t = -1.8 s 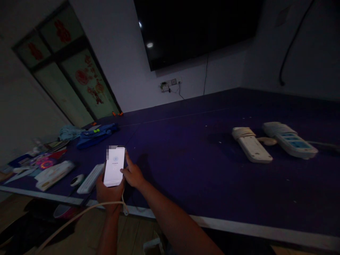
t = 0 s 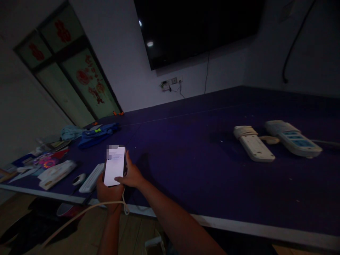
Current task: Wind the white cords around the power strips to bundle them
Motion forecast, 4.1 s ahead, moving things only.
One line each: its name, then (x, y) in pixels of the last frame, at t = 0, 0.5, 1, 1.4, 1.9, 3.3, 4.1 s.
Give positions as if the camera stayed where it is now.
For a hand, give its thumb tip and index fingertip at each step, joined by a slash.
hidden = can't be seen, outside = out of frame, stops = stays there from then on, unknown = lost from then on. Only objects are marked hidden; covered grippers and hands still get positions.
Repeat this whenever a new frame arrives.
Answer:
right hand: (113, 183)/(128, 151) (116, 180)/(127, 152) (117, 170)/(131, 151) (117, 177)/(129, 151) (116, 179)/(126, 153) (118, 171)/(127, 153) (118, 172)/(124, 153)

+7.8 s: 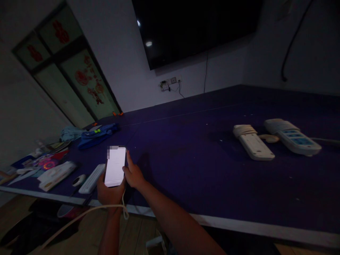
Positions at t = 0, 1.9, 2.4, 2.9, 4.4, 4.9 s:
smartphone: (115, 166) (111, 168) (100, 171) hidden (107, 179) (107, 180)
left hand: (126, 175)/(107, 172) (122, 173)/(105, 175) (110, 175)/(94, 179) unknown
right hand: (123, 169)/(128, 152) (126, 164)/(127, 153) (127, 164)/(125, 155) (127, 163)/(126, 155) (127, 163)/(126, 155) (125, 163)/(125, 168)

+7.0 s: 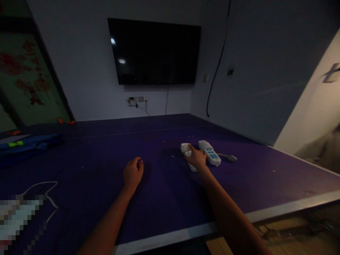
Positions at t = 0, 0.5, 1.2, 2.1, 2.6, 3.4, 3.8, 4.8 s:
plain white power strip: (189, 157) (185, 148) (161, 162) (152, 155) (157, 156) (153, 158) (146, 164) (158, 162)
left hand: (142, 162)/(141, 159) (144, 159)/(143, 158) (158, 167)/(155, 158) (155, 169)/(150, 160) (155, 172)/(151, 159) (146, 165)/(152, 157) (142, 160)/(150, 161) (154, 171)/(151, 154)
right hand: (185, 156)/(190, 145) (189, 141)/(181, 140) (163, 154)/(159, 152) (158, 161)/(165, 144) (165, 158)/(161, 154) (177, 147)/(177, 148) (175, 149)/(176, 148) (171, 153)/(169, 152)

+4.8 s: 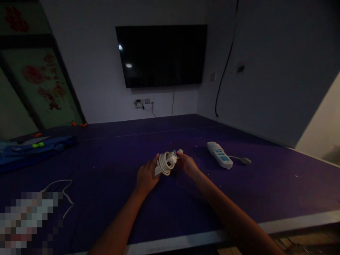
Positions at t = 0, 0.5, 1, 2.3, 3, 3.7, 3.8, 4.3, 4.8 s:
plain white power strip: (165, 164) (167, 165) (169, 167) (147, 154) (158, 158) (168, 169) (168, 168) (141, 154) (141, 153)
left hand: (162, 173)/(158, 156) (161, 174)/(161, 157) (161, 175)/(162, 158) (148, 160)/(134, 150) (151, 167)/(150, 153) (157, 176)/(163, 162) (156, 174)/(163, 160) (144, 158)/(128, 150) (144, 158)/(129, 149)
right hand: (179, 155)/(177, 154) (177, 165)/(174, 162) (171, 167)/(173, 167) (177, 155)/(175, 156) (173, 164)/(167, 161) (171, 164)/(168, 165) (173, 160)/(171, 159) (174, 156)/(175, 157) (180, 154)/(174, 150)

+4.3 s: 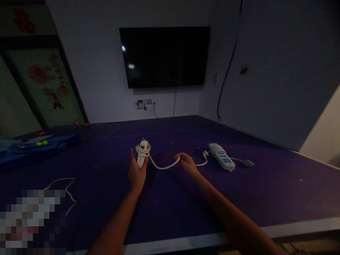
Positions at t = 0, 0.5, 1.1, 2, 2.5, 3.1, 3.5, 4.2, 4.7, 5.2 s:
plain white power strip: (142, 154) (143, 153) (159, 160) (147, 154) (123, 151) (144, 153) (164, 167) (154, 156) (130, 152) (152, 157)
left hand: (146, 158)/(130, 150) (146, 158)/(131, 149) (151, 168)/(150, 153) (147, 160)/(140, 152) (131, 154)/(123, 155) (144, 160)/(138, 151) (154, 172)/(156, 159) (150, 163)/(147, 153) (138, 156)/(132, 157) (151, 164)/(148, 155)
right hand: (176, 157)/(176, 158) (182, 155)/(176, 151) (166, 185)/(167, 178) (179, 153)/(181, 159) (169, 163)/(174, 168) (166, 168)/(164, 156) (176, 157)/(176, 158) (180, 156)/(178, 158) (181, 160)/(180, 159) (176, 158)/(170, 149)

